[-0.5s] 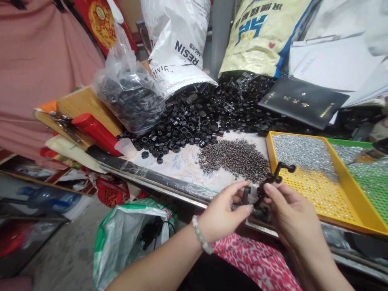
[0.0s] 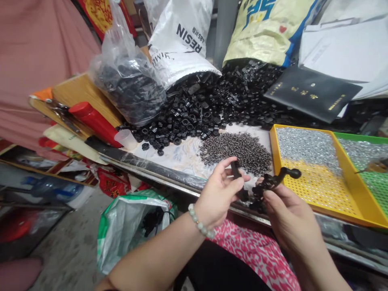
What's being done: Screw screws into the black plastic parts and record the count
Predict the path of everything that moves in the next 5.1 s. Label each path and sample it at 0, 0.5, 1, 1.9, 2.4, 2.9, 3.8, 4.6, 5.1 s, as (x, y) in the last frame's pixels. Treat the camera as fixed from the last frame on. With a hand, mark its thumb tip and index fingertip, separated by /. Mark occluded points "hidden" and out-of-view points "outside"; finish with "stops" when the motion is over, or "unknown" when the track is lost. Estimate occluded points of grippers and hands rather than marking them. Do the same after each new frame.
black plastic clamp assembly: (259, 188) (255, 185) (254, 183) (256, 181) (252, 181) (250, 181) (248, 176) (246, 175) (244, 173)
left hand: (246, 179)/(237, 159) (249, 183)/(241, 160) (251, 196)/(250, 170) (254, 192)/(249, 170) (255, 192)/(250, 170) (254, 188)/(249, 166) (251, 180)/(244, 161) (248, 178)/(241, 160) (243, 176)/(237, 156)
right hand: (261, 190)/(257, 183) (254, 190)/(252, 183) (253, 185)/(250, 185) (257, 185)/(254, 184) (254, 185)/(252, 183) (253, 184)/(251, 185) (251, 186)/(249, 186) (249, 185)/(247, 186) (245, 184)/(246, 185)

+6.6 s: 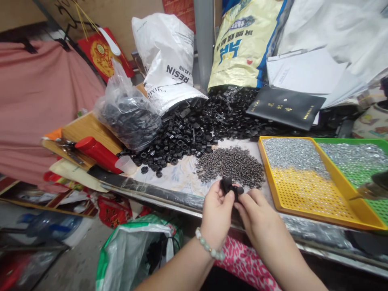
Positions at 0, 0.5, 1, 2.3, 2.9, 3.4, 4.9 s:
black plastic clamp assembly: (231, 188) (231, 194) (232, 196) (234, 197) (232, 196) (231, 199) (241, 198)
left hand: (235, 191)/(234, 183) (228, 188)/(228, 181) (228, 186)/(227, 178) (230, 185)/(229, 180) (228, 189)/(228, 184) (231, 191)/(228, 187) (224, 182)/(233, 195)
right hand: (237, 202)/(235, 205) (234, 204)/(233, 198) (233, 206)/(234, 203) (231, 211)/(237, 219) (228, 202)/(231, 216) (243, 205)/(239, 197) (252, 201)/(243, 191)

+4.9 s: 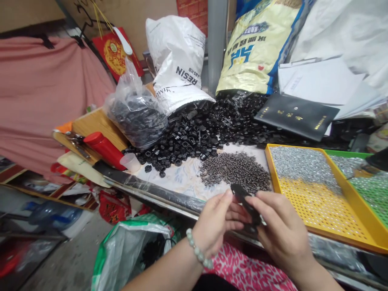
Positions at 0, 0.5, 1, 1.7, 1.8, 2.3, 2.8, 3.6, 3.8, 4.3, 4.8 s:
black plastic clamp assembly: (246, 205) (241, 209) (237, 210) (239, 203) (237, 204) (231, 203) (230, 197) (239, 206) (240, 201) (244, 203) (262, 216)
black electric screwdriver: (377, 162) (377, 162) (377, 162) (377, 162) (377, 162) hidden hidden hidden hidden hidden outside
left hand: (229, 188)/(238, 202) (248, 219)/(251, 215) (243, 206)/(240, 194) (244, 197)/(237, 189) (243, 200)/(236, 189) (231, 191)/(232, 187) (235, 198)/(235, 188) (230, 188)/(238, 198) (230, 189)/(231, 185) (240, 199)/(235, 190) (271, 214)/(258, 205)
right hand: (258, 210)/(249, 198) (236, 205)/(237, 209) (272, 137)/(277, 137) (263, 224)/(254, 208) (258, 227)/(249, 213) (245, 224)/(236, 206) (247, 216)/(241, 200) (258, 229)/(237, 220) (262, 220)/(261, 206) (262, 220)/(259, 213) outside

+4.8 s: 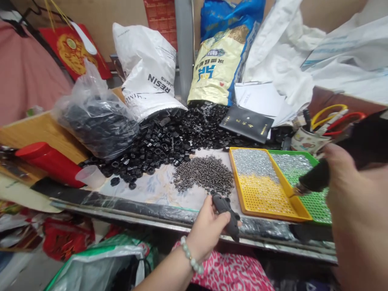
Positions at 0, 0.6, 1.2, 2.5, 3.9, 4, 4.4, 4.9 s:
black plastic clamp assembly: (227, 215) (233, 218) (233, 218) (234, 220) (232, 213) (232, 214) (231, 215) (234, 217)
black electric screwdriver: (352, 154) (321, 160) (312, 164) (286, 173) (318, 178) (311, 182) (287, 174) (285, 177)
left hand: (233, 211)/(224, 206) (239, 214)/(233, 209) (239, 213)/(234, 208) (240, 221)/(234, 209) (240, 223)/(233, 207) (240, 223)/(234, 207) (240, 223)/(234, 205) (243, 225)/(237, 203)
right hand: (333, 147)/(375, 129) (293, 158)/(286, 160) (282, 163)/(281, 164) (248, 180)/(249, 175) (319, 162)/(310, 161) (314, 165)/(301, 160) (260, 179)/(255, 170) (254, 189)/(249, 173)

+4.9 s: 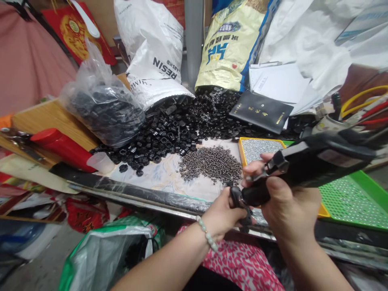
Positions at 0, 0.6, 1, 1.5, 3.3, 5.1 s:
black plastic clamp assembly: (240, 206) (238, 202) (238, 201) (238, 201) (194, 174) (235, 194)
black electric screwdriver: (309, 166) (369, 165) (361, 164) (369, 172) (314, 156) (373, 131)
left hand: (250, 214)/(245, 193) (248, 214)/(240, 195) (247, 214)/(239, 195) (249, 215)/(240, 197) (202, 177)/(196, 170) (248, 210)/(237, 190)
right hand: (268, 178)/(263, 162) (336, 161)/(334, 162) (316, 164)/(313, 165) (351, 163)/(349, 154) (239, 195)/(235, 182) (323, 142)/(341, 128)

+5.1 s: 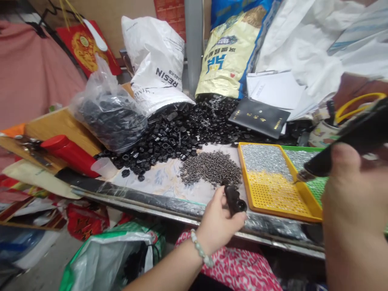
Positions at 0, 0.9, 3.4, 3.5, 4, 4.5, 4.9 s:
black plastic clamp assembly: (234, 200) (238, 209) (234, 201) (242, 203) (240, 206) stops
black electric screwdriver: (355, 139) outside outside hidden outside outside outside
left hand: (247, 216)/(237, 196) (248, 210)/(237, 198) (252, 206)/(226, 185) (252, 206)/(231, 187) (248, 206)/(237, 194) (248, 206)/(238, 194) (252, 206)/(240, 194)
right hand: (313, 149)/(329, 136) outside outside outside outside outside outside

